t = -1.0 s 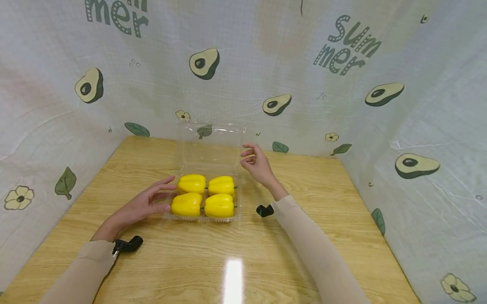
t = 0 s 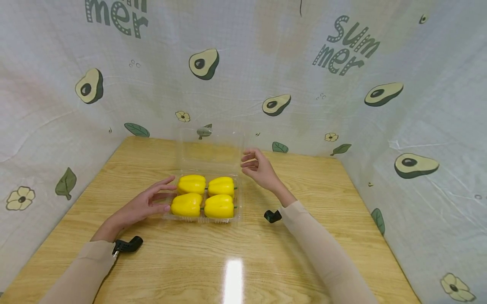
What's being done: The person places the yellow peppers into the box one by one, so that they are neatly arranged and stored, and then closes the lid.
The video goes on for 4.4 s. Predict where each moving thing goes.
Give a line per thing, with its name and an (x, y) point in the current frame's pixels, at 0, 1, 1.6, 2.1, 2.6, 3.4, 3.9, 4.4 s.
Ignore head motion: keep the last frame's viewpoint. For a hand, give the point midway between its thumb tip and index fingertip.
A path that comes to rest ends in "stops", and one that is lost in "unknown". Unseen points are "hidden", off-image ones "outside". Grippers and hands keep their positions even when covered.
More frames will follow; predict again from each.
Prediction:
clear plastic clamshell box: (206, 185) (206, 190) (206, 194) stops
right hand: (243, 162) (245, 176) (247, 179) (245, 185) (243, 193) (242, 198) stops

